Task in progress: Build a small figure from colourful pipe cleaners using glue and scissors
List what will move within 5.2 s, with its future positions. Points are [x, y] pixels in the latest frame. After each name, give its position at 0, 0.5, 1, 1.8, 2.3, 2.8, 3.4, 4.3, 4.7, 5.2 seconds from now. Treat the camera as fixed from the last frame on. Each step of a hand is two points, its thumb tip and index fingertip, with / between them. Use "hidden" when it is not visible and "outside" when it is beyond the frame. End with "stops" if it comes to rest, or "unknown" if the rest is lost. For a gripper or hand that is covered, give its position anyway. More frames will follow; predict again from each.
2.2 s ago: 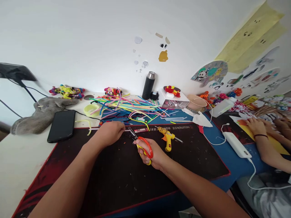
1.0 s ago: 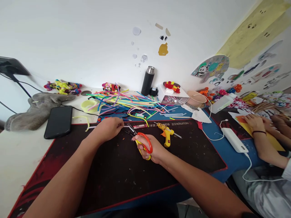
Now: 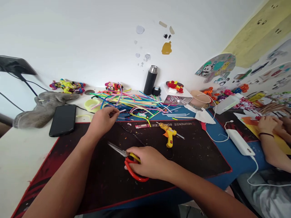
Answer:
long lilac pipe cleaner: [119, 112] [120, 113] [123, 120] [124, 122] [123, 116] [127, 117] stops
short lilac pipe cleaner piece: [129, 124] [129, 124] [130, 124] [140, 113] [135, 118] [132, 121] stops
left hand: [119, 113]/[119, 114] [120, 114]/[120, 116] [126, 120]/[126, 121] [128, 123]/[127, 125] [130, 118]/[126, 120] [134, 119]/[129, 122] [136, 118]/[130, 122] [136, 118]/[130, 122] [136, 119]/[130, 123] [138, 120]/[131, 125]
right hand: [126, 165]/[125, 154] [129, 142]/[125, 145] [131, 121]/[130, 126] [142, 110]/[140, 114] [137, 116]/[135, 119] [135, 120]/[134, 123] stops

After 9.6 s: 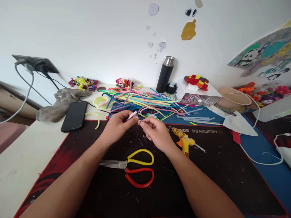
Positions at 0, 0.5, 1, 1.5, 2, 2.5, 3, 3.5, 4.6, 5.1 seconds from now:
long lilac pipe cleaner: [132, 116] [134, 118] [125, 111] [128, 112] [130, 113] [127, 109] [132, 128] [142, 140] [153, 168] [157, 173]
short lilac pipe cleaner piece: [139, 122] [139, 123] [146, 123] [160, 139] [157, 137] stops
left hand: [140, 117]/[134, 123] [141, 118]/[136, 124] [130, 117]/[132, 117] [133, 116]/[134, 115] [134, 117]/[135, 116] [134, 114]/[135, 115] [137, 114]/[148, 119] [146, 125]/[154, 126] [146, 142]/[146, 144] [150, 139]/[151, 141]
right hand: [139, 123]/[140, 127] [138, 124]/[140, 127] [146, 124]/[148, 128] [162, 140]/[163, 144] [159, 137]/[158, 141] [161, 135]/[161, 140] [143, 134]/[143, 135] [139, 139]/[143, 143] [145, 150]/[148, 158] [149, 152]/[153, 163]

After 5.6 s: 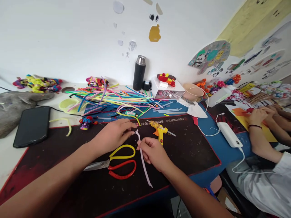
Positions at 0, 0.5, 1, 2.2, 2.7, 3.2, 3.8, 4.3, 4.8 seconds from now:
long lilac pipe cleaner: [142, 159] [141, 160] [131, 156] [125, 155] [123, 143] [121, 143] stops
left hand: [132, 130]/[136, 130] [137, 131]/[137, 134] [139, 130]/[138, 136] [134, 146]/[121, 155] [133, 140]/[120, 145] [131, 138]/[119, 144] stops
right hand: [136, 140]/[139, 149] [135, 141]/[140, 150] [135, 141]/[134, 151] [134, 135]/[132, 145] [133, 150]/[127, 158] [133, 153]/[128, 159] [134, 153]/[129, 158] stops

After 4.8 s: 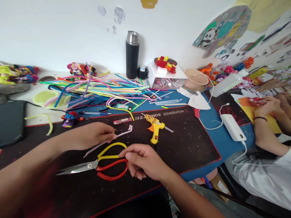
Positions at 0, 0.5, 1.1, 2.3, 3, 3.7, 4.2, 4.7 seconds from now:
long lilac pipe cleaner: [109, 140] [109, 140] [110, 127] [112, 138] [117, 134] [113, 112] [108, 117] [107, 121]
left hand: [119, 138]/[106, 143] [119, 138]/[106, 143] [116, 118]/[112, 130] [94, 115]/[97, 114] [103, 111]/[101, 115] [104, 115]/[104, 121] [102, 116]/[100, 119] [107, 123]/[104, 125]
right hand: [125, 154]/[118, 158] [125, 154]/[118, 157] [121, 128]/[117, 135] [99, 126]/[102, 133] [103, 116]/[104, 124] [113, 111]/[112, 114] [109, 116]/[110, 122] [109, 118]/[108, 123]

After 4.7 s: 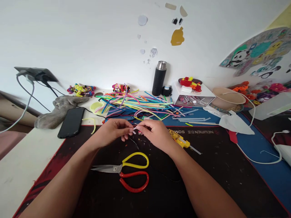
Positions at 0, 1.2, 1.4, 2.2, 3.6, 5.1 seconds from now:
long lilac pipe cleaner: [136, 128] [134, 125] [134, 124] [134, 128] [135, 125] [140, 146]
left hand: [137, 130]/[133, 132] [136, 120]/[132, 125] [135, 119]/[133, 125] [133, 124]/[131, 127] [135, 123]/[132, 127] [142, 132]/[135, 138]

